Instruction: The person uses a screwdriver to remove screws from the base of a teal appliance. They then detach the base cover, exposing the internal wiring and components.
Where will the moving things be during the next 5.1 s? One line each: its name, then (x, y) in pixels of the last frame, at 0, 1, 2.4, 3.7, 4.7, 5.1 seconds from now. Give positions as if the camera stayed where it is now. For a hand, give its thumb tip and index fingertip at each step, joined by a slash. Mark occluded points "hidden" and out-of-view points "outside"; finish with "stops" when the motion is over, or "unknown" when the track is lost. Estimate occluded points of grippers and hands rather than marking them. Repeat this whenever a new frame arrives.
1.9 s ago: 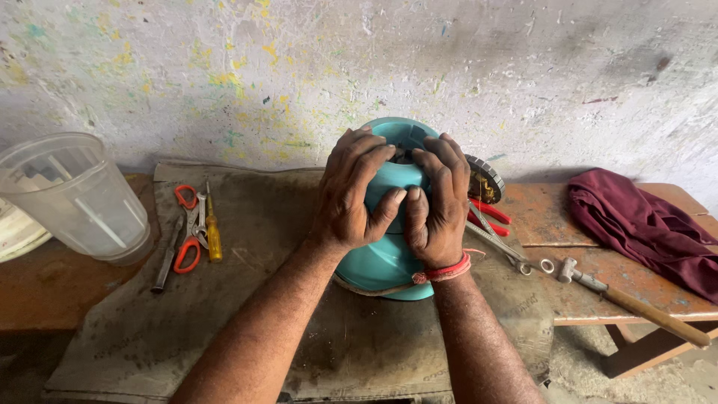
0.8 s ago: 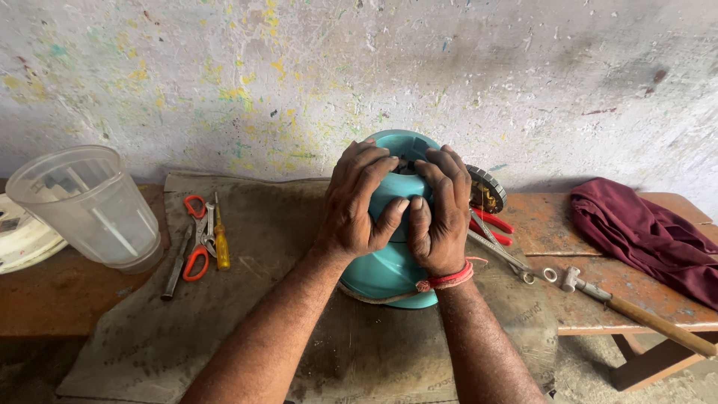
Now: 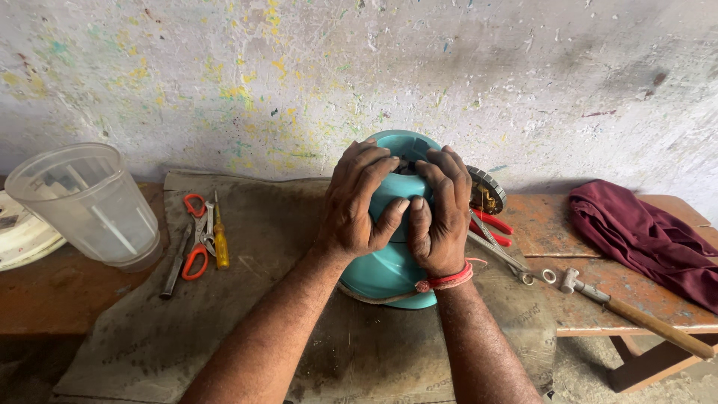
teal mixer grinder base: (396, 222) (376, 201) (330, 201) (322, 188) (346, 204) (353, 212)
grey power cord: (379, 301) (356, 275) (424, 262) (393, 222) (416, 244) (381, 150)
left hand: (408, 201)/(394, 161) (370, 148)/(353, 124) (260, 160)/(261, 179) (308, 166)/(290, 132) (336, 267)/(344, 191) (353, 307)/(373, 227)
right hand: (415, 196)/(420, 165) (392, 223)/(422, 175) (349, 262)/(353, 223) (406, 233)/(399, 218) (396, 165)/(389, 152) (392, 109)/(389, 93)

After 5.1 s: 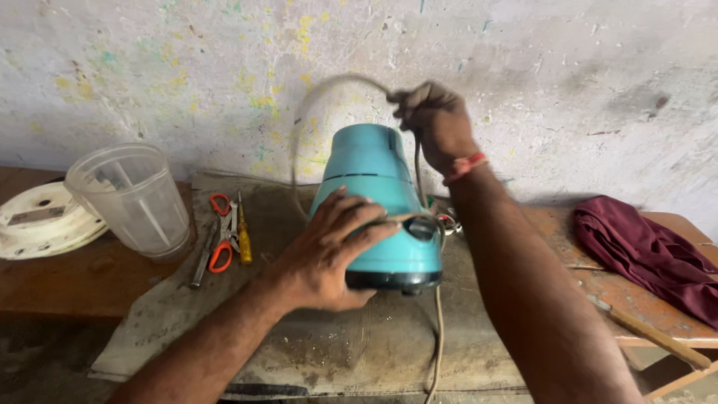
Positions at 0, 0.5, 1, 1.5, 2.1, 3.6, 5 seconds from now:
teal mixer grinder base: (376, 211) (355, 208) (348, 206) (325, 195) (333, 195) stops
green-handled screwdriver: (422, 209) (422, 209) (422, 209) (422, 209) (430, 228) (399, 232) (376, 263)
grey power cord: (416, 151) (543, 250) (412, 226) stops
left hand: (371, 299)/(395, 224) (345, 219)/(345, 150) (338, 211)/(322, 153) (300, 197)/(275, 155) (308, 218)/(272, 180) (305, 220)/(271, 185) (360, 265)/(364, 261)
right hand: (412, 120)/(411, 106) (567, 169)/(559, 162) (417, 203)/(405, 194) (413, 241)/(405, 215) (433, 226)/(425, 219) (404, 247)/(406, 225) (376, 275)/(377, 245)

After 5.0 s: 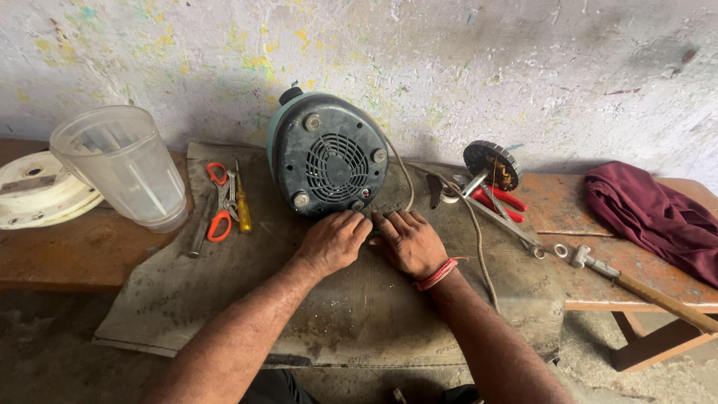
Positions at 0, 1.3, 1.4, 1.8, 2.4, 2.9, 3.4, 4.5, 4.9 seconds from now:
green-handled screwdriver: (374, 228) (376, 224) (376, 221) (428, 193) (415, 202) (410, 196) (424, 211) stops
yellow-handled screwdriver: (240, 198) (240, 198) (240, 198) (224, 180) (200, 154) (380, 178) (416, 177) (414, 199) (417, 195)
left hand: (359, 232)/(362, 228) (357, 226)/(359, 222) (362, 223)/(361, 214) (262, 188)/(244, 174) (233, 166)/(212, 153) (399, 198)/(394, 194) (358, 123)/(327, 78) (365, 131)/(328, 91) (365, 131)/(328, 91)
right hand: (375, 241)/(375, 210) (381, 231)/(383, 219) (384, 230)/(386, 219) (421, 204)/(428, 187) (406, 208)/(412, 193) (388, 233)/(410, 197) (424, 207)/(430, 189) (426, 212)/(432, 208) (435, 206)/(440, 200)

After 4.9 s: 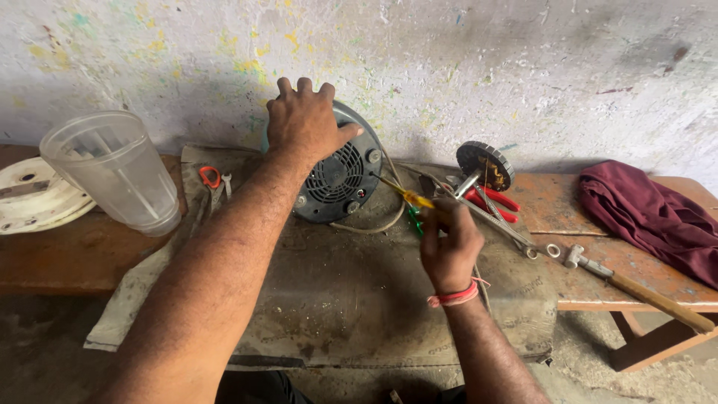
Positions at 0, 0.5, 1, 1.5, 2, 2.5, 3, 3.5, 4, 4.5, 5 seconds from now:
yellow-handled screwdriver: (411, 198) (405, 204) (406, 201) (401, 203) (426, 196) (398, 167) (372, 165) (391, 148) (393, 151) (397, 150) (396, 162)
left hand: (359, 134)/(321, 95) (360, 134)/(321, 96) (358, 134)/(322, 93) (349, 150)/(331, 99) (346, 150)/(330, 100) (344, 151)/(327, 100) (345, 151)/(327, 100) (344, 152)/(327, 101) (343, 144)/(329, 97) (335, 126)/(335, 97) (338, 130)/(332, 102)
right hand: (428, 209)/(434, 202) (421, 220)/(427, 214) (420, 217)/(421, 207) (417, 222)/(412, 211) (442, 216)/(446, 211) (417, 188)/(420, 179) (389, 191)/(382, 177) (407, 159)/(413, 155) (408, 162)/(412, 158) (412, 163)/(419, 147) (410, 175)/(408, 164)

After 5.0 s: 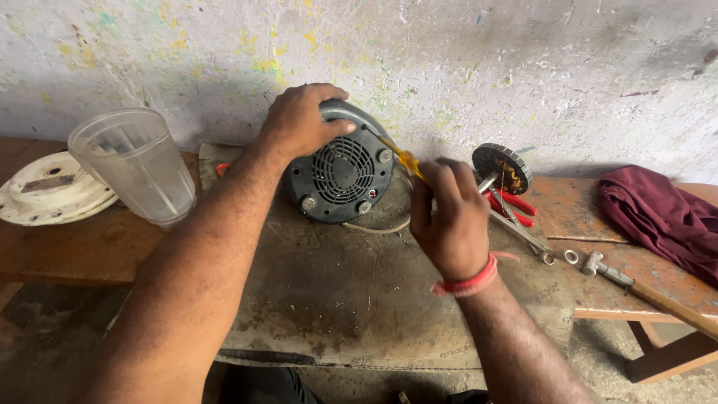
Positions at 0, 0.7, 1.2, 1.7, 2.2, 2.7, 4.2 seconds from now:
teal mixer grinder base: (337, 160) (313, 164) (314, 166) (330, 162) (336, 159) stops
yellow-handled screwdriver: (409, 162) (382, 186) (363, 175) (375, 151) (403, 145) (404, 151) (356, 218)
left hand: (351, 130)/(346, 102) (303, 134)/(296, 103) (308, 136)/(300, 103) (329, 126)/(318, 97) (346, 126)/(335, 99) stops
right hand: (423, 175)/(422, 164) (394, 207)/(399, 193) (373, 202)/(375, 185) (400, 177)/(385, 169) (419, 157)/(421, 155) (422, 153)/(422, 148) (370, 235)/(375, 227)

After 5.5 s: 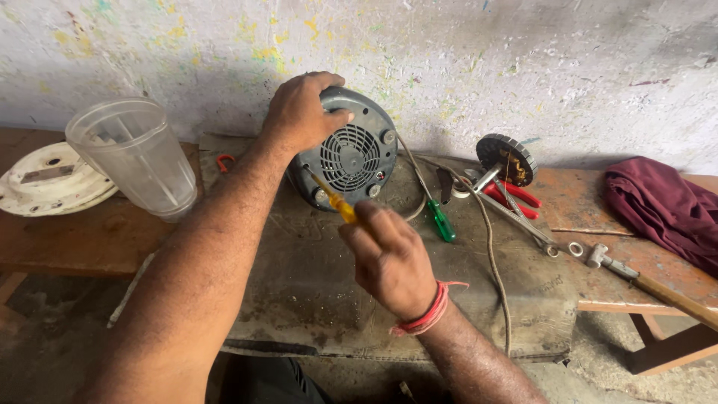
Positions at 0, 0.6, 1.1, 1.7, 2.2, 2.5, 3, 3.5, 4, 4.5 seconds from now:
teal mixer grinder base: (341, 149) (340, 149) (341, 149) (341, 148) (342, 150) (339, 151) (340, 150) (338, 144) (338, 146) (324, 150)
green-handled screwdriver: (433, 206) (433, 206) (433, 206) (433, 206) (433, 206) (433, 206) (433, 206) (433, 206) (438, 207) (423, 231)
yellow-handled screwdriver: (338, 202) (397, 236) (384, 236) (373, 242) (386, 234) (385, 233) (380, 231) (413, 232) (402, 212) (402, 212)
left hand: (348, 117)/(339, 84) (349, 117)/(338, 84) (347, 117)/(338, 85) (349, 117)/(338, 83) (349, 118)/(340, 84) (348, 118)/(337, 84) (350, 112)/(338, 84) (346, 115)/(335, 82) (341, 109)/(327, 78) (307, 114)/(299, 83)
right hand: (357, 227)/(349, 217) (409, 256)/(418, 246) (393, 254)/(403, 244) (391, 281)/(375, 271) (392, 253)/(392, 237) (389, 250)/(397, 231) (400, 256)/(384, 233) (434, 251)/(432, 237) (441, 232)/(448, 218) (414, 244)/(431, 235)

